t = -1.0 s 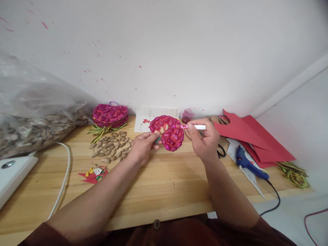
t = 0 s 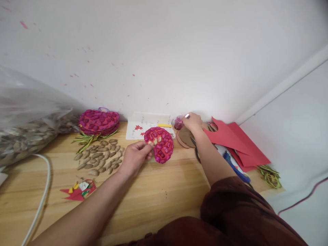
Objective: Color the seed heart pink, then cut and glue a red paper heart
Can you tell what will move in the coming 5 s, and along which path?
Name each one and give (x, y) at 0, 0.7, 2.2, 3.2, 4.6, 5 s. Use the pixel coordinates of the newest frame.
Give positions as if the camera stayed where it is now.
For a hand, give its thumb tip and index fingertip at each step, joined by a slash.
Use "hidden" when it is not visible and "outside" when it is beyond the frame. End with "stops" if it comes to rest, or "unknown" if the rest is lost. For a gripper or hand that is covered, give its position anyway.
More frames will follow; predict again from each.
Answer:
white pen with pink tip: (186, 118) (190, 115) (179, 140) (177, 143) (173, 145) (170, 146)
right hand: (181, 117)/(184, 119) (191, 113)/(191, 115) (177, 140)/(177, 140) (174, 144)/(174, 143) (171, 146)/(171, 147) (168, 147)/(167, 147)

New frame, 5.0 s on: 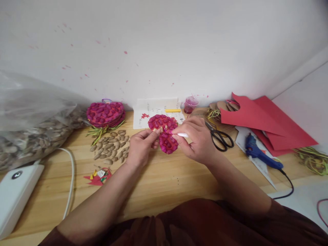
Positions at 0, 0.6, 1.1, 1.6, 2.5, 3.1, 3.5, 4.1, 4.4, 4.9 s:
white pen with pink tip: (178, 134) (185, 127) (184, 126) (185, 126) (185, 125) (189, 124) (187, 126) (181, 130) (184, 128) (186, 125)
right hand: (175, 135)/(174, 136) (181, 130)/(179, 129) (182, 128)/(181, 128) (183, 128)/(182, 128) (183, 125)/(182, 126) (187, 125)/(186, 125) (184, 127)/(183, 127) (181, 131)/(178, 131) (182, 129)/(180, 129) (184, 126)/(182, 127)

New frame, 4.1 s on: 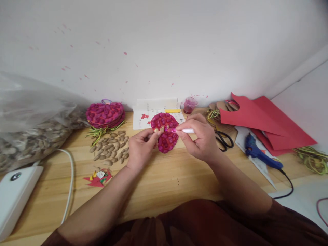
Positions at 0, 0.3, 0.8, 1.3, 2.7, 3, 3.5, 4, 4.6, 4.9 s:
white pen with pink tip: (181, 131) (184, 128) (186, 125) (186, 127) (186, 126) (187, 125) (186, 127) (187, 125) stops
right hand: (181, 131)/(178, 131) (182, 129)/(180, 129) (184, 127)/(183, 127) (184, 127)/(183, 127) (184, 128)/(183, 127) (186, 126)/(184, 126) (185, 127)/(183, 127) (185, 126)/(184, 126) (187, 124)/(186, 125) (187, 124)/(187, 124)

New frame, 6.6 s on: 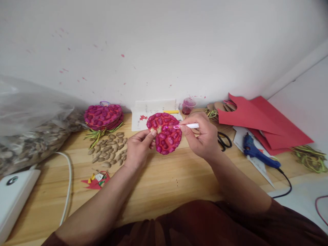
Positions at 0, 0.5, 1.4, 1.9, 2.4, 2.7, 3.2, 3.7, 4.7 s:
pink seed-covered craft piece: (165, 133) (166, 133) (169, 135) (169, 139) (168, 137) (168, 136) (166, 138) (168, 141) (169, 135)
white pen with pink tip: (185, 126) (186, 124) (181, 128) (179, 131) (181, 131) (183, 127) (203, 95) (193, 99) (188, 126)
left hand: (158, 132)/(155, 136) (159, 132)/(156, 138) (164, 137)/(161, 136) (164, 135)/(162, 136) (162, 133)/(158, 137) (162, 133)/(157, 137) (162, 134)/(158, 136) (164, 135)/(161, 138) (163, 134)/(161, 136)
right hand: (183, 126)/(182, 126) (183, 125)/(183, 125) (179, 129)/(177, 129) (176, 131)/(175, 132) (177, 133)/(176, 133) (180, 129)/(179, 129) (204, 92)/(204, 94) (190, 99)/(192, 101) (185, 125)/(185, 126)

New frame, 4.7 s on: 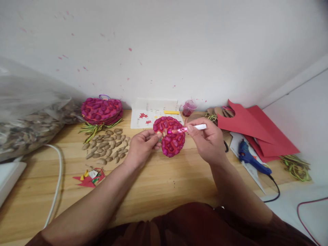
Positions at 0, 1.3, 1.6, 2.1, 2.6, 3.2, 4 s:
white pen with pink tip: (191, 128) (184, 135) (184, 136) (185, 134) stops
right hand: (188, 127)/(188, 127) (182, 136)/(181, 136) (182, 136)/(181, 135) (183, 135)/(182, 134) (182, 135)/(181, 135) (185, 133)/(184, 132) (184, 135)/(182, 135)

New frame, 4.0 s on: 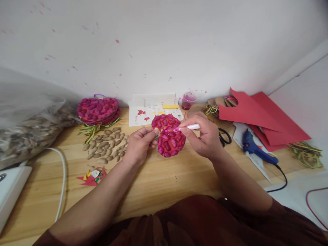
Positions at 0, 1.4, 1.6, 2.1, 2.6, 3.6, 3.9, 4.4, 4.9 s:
left hand: (162, 130)/(157, 132) (165, 132)/(160, 132) (164, 132)/(160, 131) (166, 132)/(162, 131) (163, 131)/(159, 131) (165, 133)/(160, 132) (166, 133)/(163, 133) (167, 138)/(166, 133) (167, 139)/(166, 132)
right hand: (182, 129)/(180, 130) (185, 126)/(184, 125) (184, 127)/(183, 127) (185, 125)/(184, 125) (187, 124)/(186, 124) (187, 125)/(186, 125) (182, 128)/(182, 128) (183, 126)/(183, 128) (182, 128)/(184, 130)

